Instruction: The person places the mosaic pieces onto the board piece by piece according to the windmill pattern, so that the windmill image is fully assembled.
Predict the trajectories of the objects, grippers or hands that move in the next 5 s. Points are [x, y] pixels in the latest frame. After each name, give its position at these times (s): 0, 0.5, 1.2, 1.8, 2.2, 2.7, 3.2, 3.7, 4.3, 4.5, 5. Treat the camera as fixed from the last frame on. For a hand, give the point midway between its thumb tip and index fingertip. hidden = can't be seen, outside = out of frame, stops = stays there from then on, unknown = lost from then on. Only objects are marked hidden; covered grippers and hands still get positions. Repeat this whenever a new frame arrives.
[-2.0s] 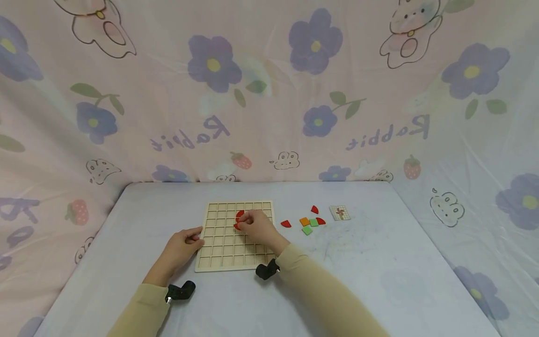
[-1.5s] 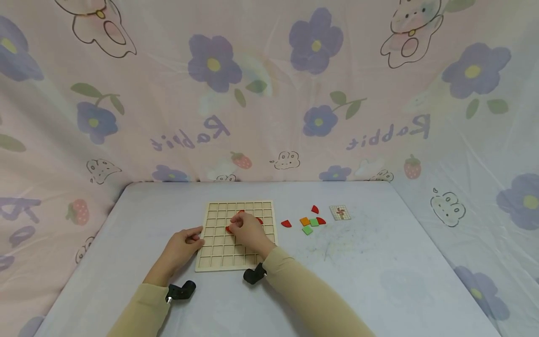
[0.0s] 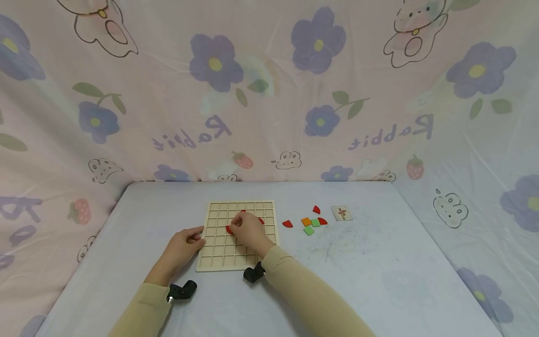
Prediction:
right hand: [232, 227] [238, 220] [233, 230] [232, 230] [245, 220] [287, 209] [304, 214] [318, 218] [322, 224] stops

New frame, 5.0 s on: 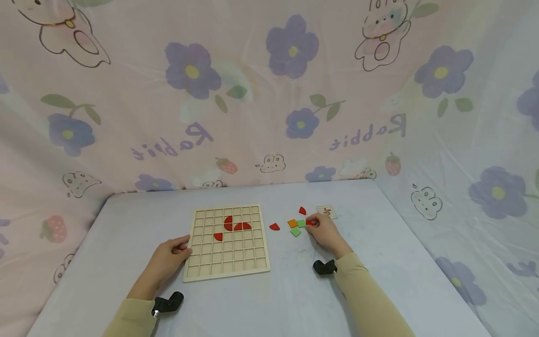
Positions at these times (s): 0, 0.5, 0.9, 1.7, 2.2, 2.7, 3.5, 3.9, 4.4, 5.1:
red quarter-circle mosaic piece: [309, 223] [312, 223] [305, 218] [238, 231] [227, 235] stops
right hand: [309, 225] [312, 225] [306, 219] [239, 229] [228, 233] [226, 236] [226, 236] [226, 236] [226, 236] [262, 223]

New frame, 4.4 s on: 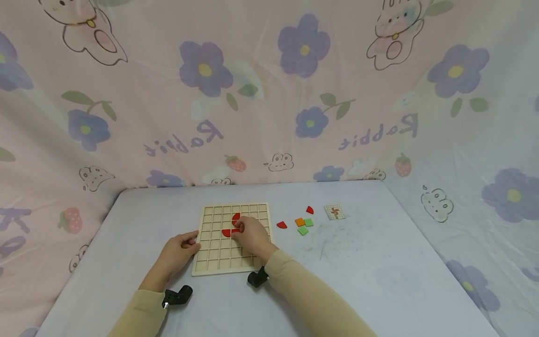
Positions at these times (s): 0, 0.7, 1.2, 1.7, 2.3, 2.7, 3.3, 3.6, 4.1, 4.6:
red quarter-circle mosaic piece: [310, 210] [310, 210] [310, 210] [310, 210] [310, 209] [311, 208] [309, 208] [308, 209] [304, 206] [281, 211]
right hand: [234, 233] [269, 220] [281, 221] [287, 220] [306, 207] [311, 209] [311, 212] [309, 213] [306, 209] [283, 214]

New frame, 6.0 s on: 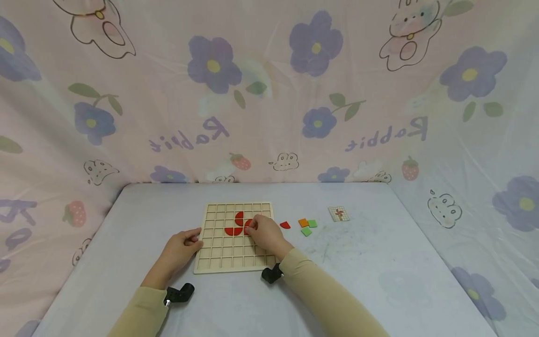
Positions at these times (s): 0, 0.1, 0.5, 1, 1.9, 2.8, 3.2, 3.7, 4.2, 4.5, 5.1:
red quarter-circle mosaic piece: [286, 225] [286, 225] [286, 225] [286, 225] hidden [285, 224] [286, 223] [285, 225] [284, 224] [280, 222] [254, 239]
right hand: [250, 232] [250, 232] [249, 233] [251, 228] [282, 219] [285, 225] [287, 225] [286, 227] [286, 226] [283, 224] [257, 238]

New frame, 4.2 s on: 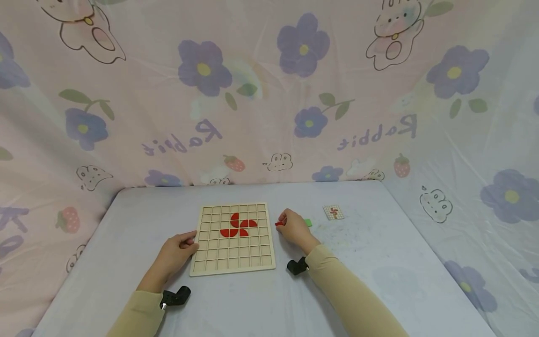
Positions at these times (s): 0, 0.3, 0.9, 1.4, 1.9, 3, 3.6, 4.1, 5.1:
red quarter-circle mosaic piece: [279, 224] [275, 222] [250, 240] [243, 242] stops
right hand: [281, 226] [278, 224] [251, 238] [245, 242] [244, 243] [249, 237] [291, 219] [302, 221] [307, 223]

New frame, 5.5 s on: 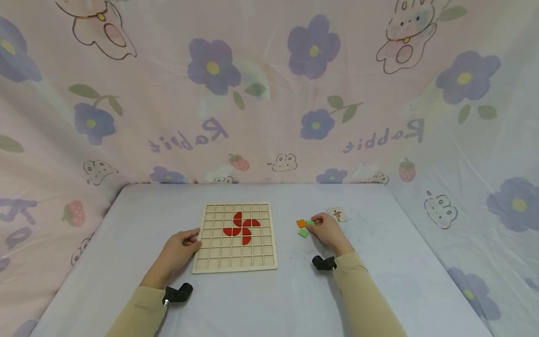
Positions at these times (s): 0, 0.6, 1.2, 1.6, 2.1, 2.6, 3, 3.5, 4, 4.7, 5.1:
green square mosaic piece: [310, 223] [311, 222] [288, 215] [264, 223] [238, 238] stops
right hand: [312, 225] [314, 224] [290, 216] [265, 224] [240, 239] [237, 242] [237, 241] [235, 243] [238, 241] [278, 222] [294, 220]

